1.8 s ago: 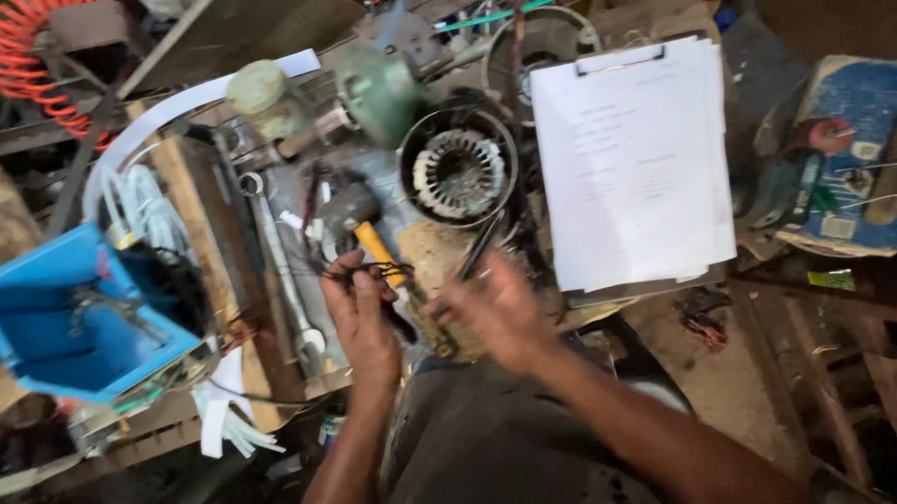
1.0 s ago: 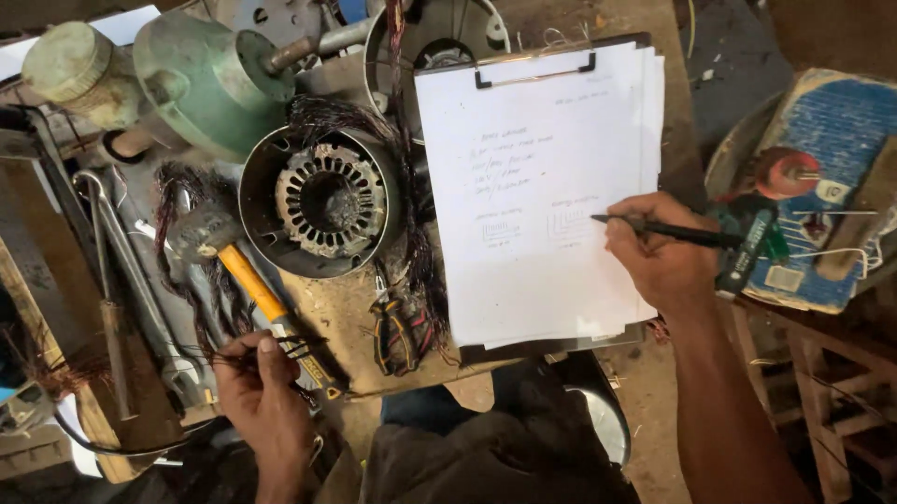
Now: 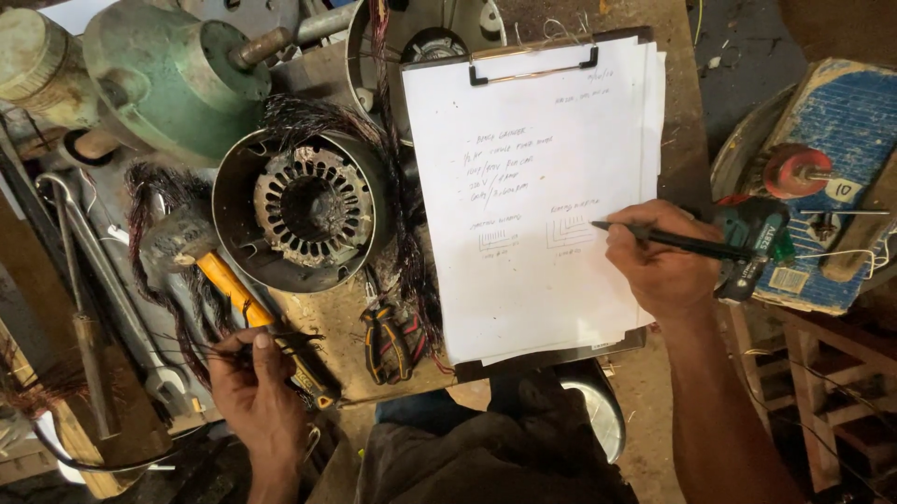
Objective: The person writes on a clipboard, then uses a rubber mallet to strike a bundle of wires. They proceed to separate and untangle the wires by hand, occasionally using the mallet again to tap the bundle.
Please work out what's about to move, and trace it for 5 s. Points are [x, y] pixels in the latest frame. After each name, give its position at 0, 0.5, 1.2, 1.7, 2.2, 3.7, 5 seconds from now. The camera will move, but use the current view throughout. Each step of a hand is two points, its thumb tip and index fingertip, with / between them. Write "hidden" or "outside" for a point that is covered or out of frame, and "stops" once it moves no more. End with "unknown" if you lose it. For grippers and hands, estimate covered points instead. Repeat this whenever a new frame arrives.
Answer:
black pen: [673, 239] [671, 239] [678, 241] [664, 291] outside [276, 481] [348, 328]
rubber mallet with yellow handle: [226, 284] [226, 284] [226, 284] [226, 284] [226, 284] [226, 284] [265, 314]
thin dark copper wire bundle: [264, 349] [265, 350] [266, 349] [266, 365] outside [194, 419] [179, 435]
dark copper wire bundle with frayed end: hidden hidden hidden hidden [218, 363] [218, 363] [202, 339]
left hand: [264, 340]/[259, 337] [264, 339]/[261, 341] [268, 340]/[265, 339] [206, 380]/[235, 338] [153, 483]/[155, 454] [251, 404]/[283, 406] [223, 356]/[212, 354]
right hand: [611, 230]/[613, 222] [610, 226]/[614, 218] [618, 232]/[622, 222] [624, 272]/[617, 260] outside/[252, 487] [173, 440]/[163, 411] [258, 402]/[278, 377]

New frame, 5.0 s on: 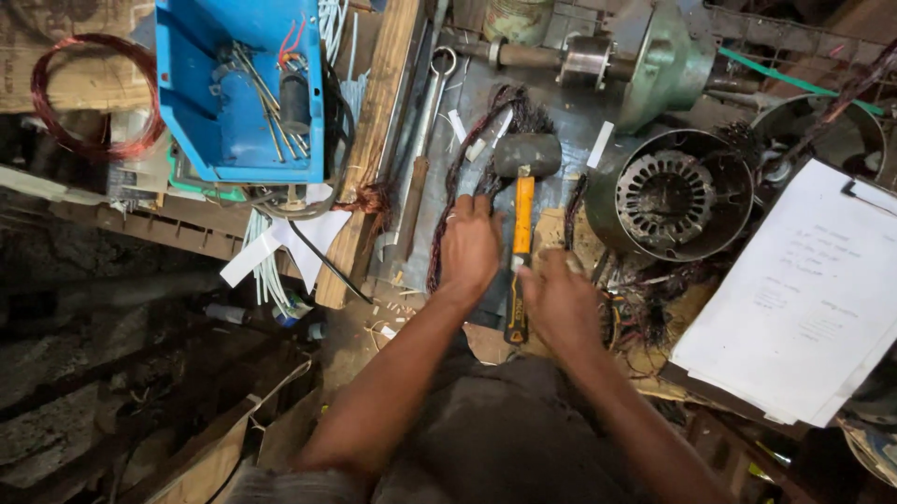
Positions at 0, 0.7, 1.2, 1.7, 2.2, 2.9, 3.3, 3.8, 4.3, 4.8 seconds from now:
rubber mallet with yellow handle: [524, 210] [580, 231] [524, 246] [545, 239] [570, 223] [542, 220] [523, 254] [523, 254] [540, 228] [560, 210]
dark copper wire bundle with frayed end: [485, 196] [495, 208] [485, 251] [490, 251] [495, 243] [492, 236] [482, 248] [491, 254] [499, 238] [497, 234]
left hand: [500, 218]/[487, 211] [501, 237]/[491, 231] [481, 260]/[482, 280] [486, 274]/[476, 283] [482, 268]/[487, 293] [481, 265]/[487, 283] [486, 266]/[479, 274] [478, 253]/[490, 277] [494, 265]/[498, 294] [475, 263]/[492, 298]
right hand: [522, 266]/[543, 258] [574, 277]/[561, 268] [535, 285]/[549, 298] [559, 279]/[566, 290] [566, 270]/[569, 278] [563, 263]/[571, 268] [544, 291]/[556, 295] [545, 295]/[564, 292] [559, 263]/[573, 273] [559, 258]/[569, 247]

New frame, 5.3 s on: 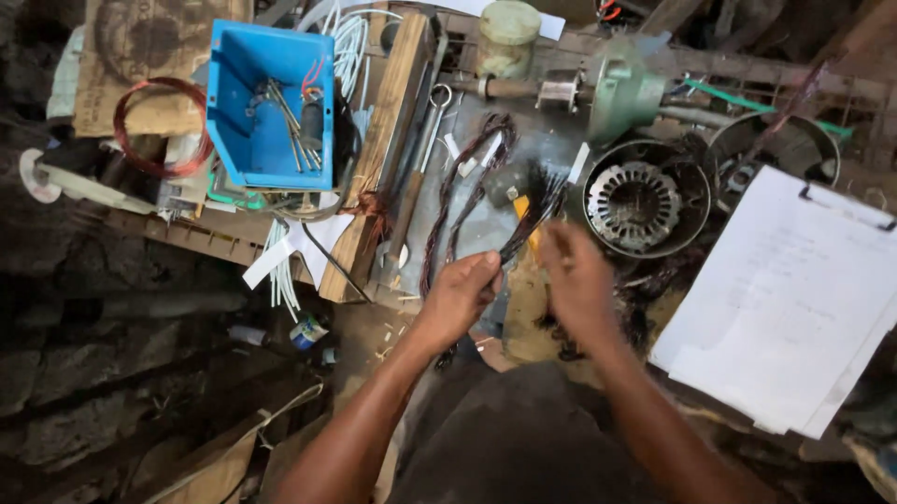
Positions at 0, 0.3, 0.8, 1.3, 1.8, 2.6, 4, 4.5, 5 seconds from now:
dark copper wire bundle with frayed end: [520, 235] [544, 237] [507, 214] [531, 236] [466, 220] [539, 248] [518, 224] [495, 221] [509, 223]
left hand: [495, 252]/[499, 288] [519, 258]/[505, 289] [490, 252]/[479, 276] [503, 278]/[487, 297] [439, 227]/[451, 268] [535, 277]/[550, 288] [523, 243]/[536, 240] [508, 256]/[513, 247] [519, 258]/[518, 248]
right hand: [540, 239]/[549, 231] [577, 214]/[577, 229] [649, 180]/[614, 196] [572, 150]/[582, 195] [526, 211]/[523, 200] [545, 245]/[548, 251] [547, 238]/[557, 230] [527, 242]/[534, 236] [549, 234]/[555, 218]

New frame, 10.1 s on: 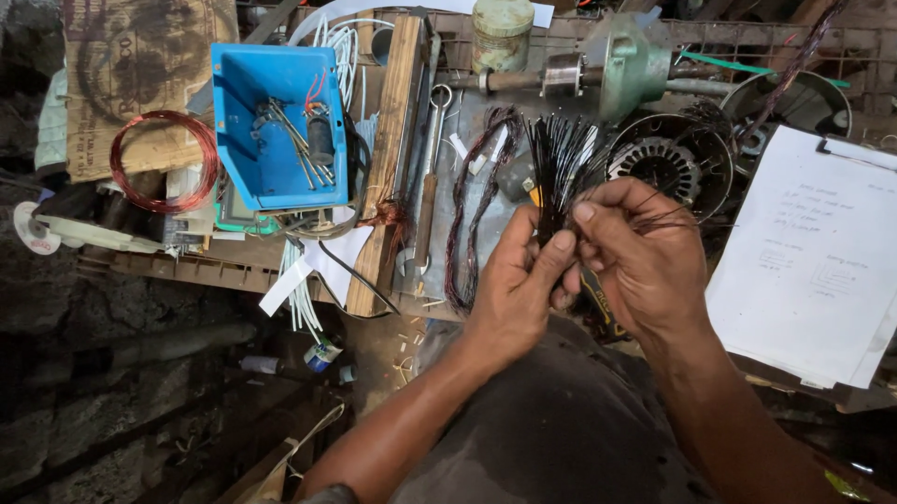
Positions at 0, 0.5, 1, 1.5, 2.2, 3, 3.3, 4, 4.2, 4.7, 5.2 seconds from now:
dark copper wire bundle with frayed end: [554, 200] [547, 196] [550, 195] [532, 198] [514, 191] [542, 234] [545, 229] [532, 222] [519, 223] [511, 219] [509, 207]
left hand: [560, 234]/[570, 235] [553, 222]/[562, 215] [559, 229]/[562, 220] [549, 224]/[559, 220] [551, 219]/[550, 227] [571, 267]/[560, 270] [575, 268]/[562, 273] [558, 267]/[542, 275] [555, 263]/[536, 270] [545, 256]/[532, 268] [549, 250]/[531, 265]
right hand: [587, 208]/[587, 204] [602, 205]/[604, 201] [572, 214]/[578, 202] [593, 210]/[590, 206] [586, 223]/[597, 203] [592, 275]/[592, 285] [602, 279]/[608, 302] [607, 293]/[607, 307] [605, 295]/[596, 289] [603, 293]/[610, 298] [617, 286]/[619, 290]

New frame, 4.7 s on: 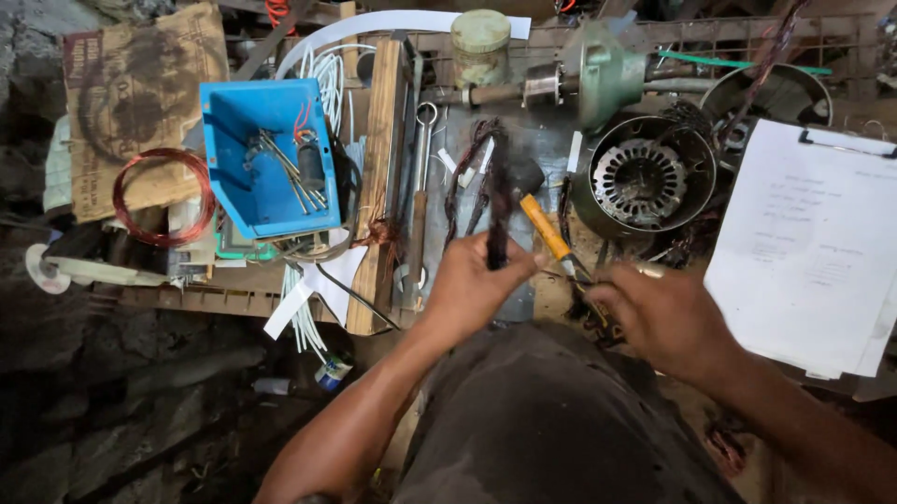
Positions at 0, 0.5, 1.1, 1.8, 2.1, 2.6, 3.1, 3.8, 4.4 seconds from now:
dark copper wire bundle with frayed end: [499, 224] [496, 213] [510, 210] [550, 212] [544, 208] [539, 210] stops
left hand: [534, 259]/[522, 271] [537, 252]/[521, 268] [525, 244]/[529, 241] [565, 251]/[568, 248] [560, 237]/[559, 239] [562, 239]/[564, 237] [569, 244]/[568, 238] [564, 239]/[561, 231] [555, 237]/[560, 232]
right hand: [595, 292]/[603, 297] [608, 284]/[610, 288] [623, 273]/[620, 270] [565, 228]/[571, 220] [584, 220]/[588, 218] [582, 225]/[588, 219] [590, 216]/[589, 208] [588, 222]/[588, 211] [583, 222]/[580, 215]

